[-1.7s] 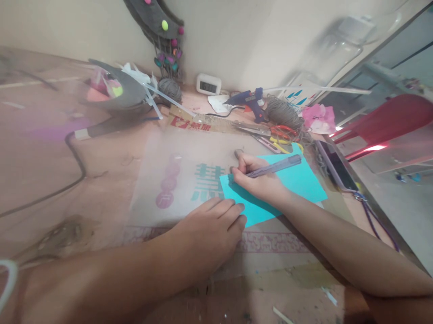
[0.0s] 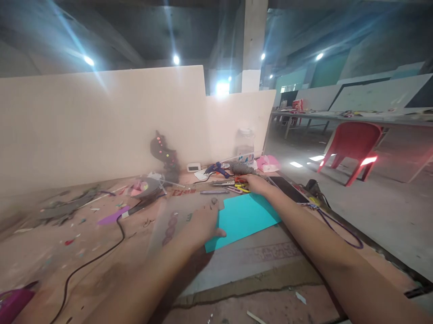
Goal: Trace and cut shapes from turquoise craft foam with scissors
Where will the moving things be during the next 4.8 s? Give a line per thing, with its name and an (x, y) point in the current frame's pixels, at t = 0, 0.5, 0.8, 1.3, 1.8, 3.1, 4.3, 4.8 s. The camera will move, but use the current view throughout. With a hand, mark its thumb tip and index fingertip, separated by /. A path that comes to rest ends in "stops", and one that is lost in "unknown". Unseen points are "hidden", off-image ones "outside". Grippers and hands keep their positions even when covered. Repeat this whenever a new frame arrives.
turquoise foam sheet: (242, 219) (223, 228) (221, 229) (218, 230) (220, 230) (199, 161) (136, 134) (159, 136)
scissors with red and yellow handles: (234, 184) (234, 184) (234, 184) (234, 184) (239, 187) (243, 159) (205, 193) (205, 196)
left hand: (223, 234)/(220, 205) (195, 228)/(198, 225) unknown
right hand: (240, 184)/(240, 179) (249, 178)/(250, 174) (263, 160)/(264, 156) (240, 180)/(240, 176) (244, 175)/(246, 171) (241, 150)/(238, 162) (203, 200)/(205, 198) unknown

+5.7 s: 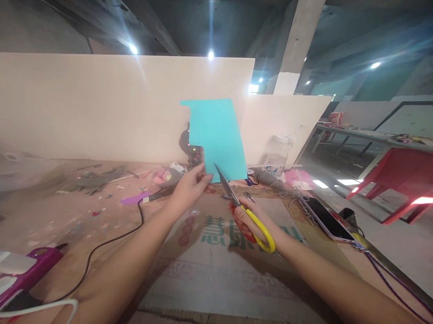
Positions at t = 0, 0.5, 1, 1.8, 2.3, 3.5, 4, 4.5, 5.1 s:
turquoise foam sheet: (218, 140) (252, 133) (238, 160) (236, 205) (237, 211) (227, 164) (225, 165) (229, 173) (227, 172)
scissors with red and yellow handles: (240, 208) (246, 207) (243, 212) (246, 210) (249, 209) (240, 211) (238, 214) (239, 211) (238, 217)
left hand: (214, 175)/(216, 171) (209, 186)/(207, 157) (208, 193)/(208, 165) (212, 185)/(211, 182) (226, 189)/(225, 187) (216, 176)/(211, 178) (214, 177)/(212, 177) (224, 185)/(219, 189) (207, 169)/(203, 185)
right hand: (233, 206)/(230, 210) (239, 208)/(237, 215) (235, 213)/(240, 220) (241, 206)/(241, 217) (249, 200)/(240, 214) (237, 204)/(233, 223) (232, 208)/(234, 222) (238, 203)/(227, 217) (228, 215)/(227, 219)

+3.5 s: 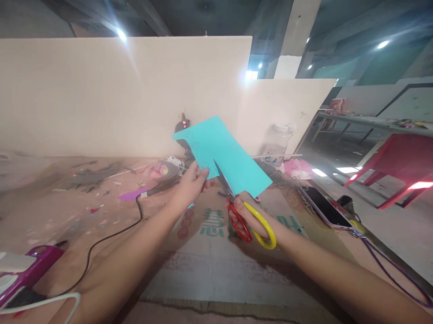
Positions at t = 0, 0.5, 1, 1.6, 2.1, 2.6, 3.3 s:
turquoise foam sheet: (223, 156) (221, 158) (226, 165) (224, 164) (227, 172) (238, 178) (245, 185)
left hand: (212, 168)/(207, 171) (210, 170)/(209, 170) (221, 178)/(215, 181) (203, 162)/(200, 178) (209, 167)/(204, 182) (216, 171)/(211, 182) (224, 177)/(214, 194)
right hand: (234, 197)/(231, 215) (229, 201)/(232, 214) (235, 195)/(225, 210) (225, 208)/(225, 212) (227, 206)/(224, 215) unknown

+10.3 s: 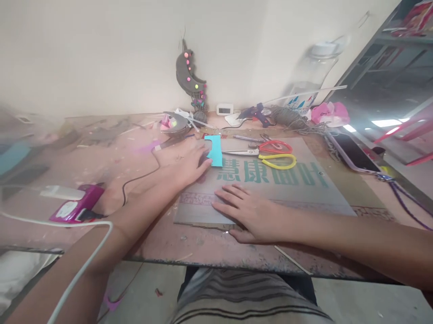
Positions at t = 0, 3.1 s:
right hand: (229, 238)/(212, 209) (171, 149)/(200, 161)

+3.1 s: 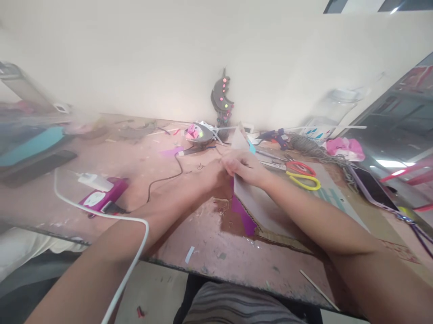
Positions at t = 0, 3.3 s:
printed cardboard work mat: (298, 200) (306, 205)
right hand: (228, 161)/(239, 174) (243, 261)/(225, 230)

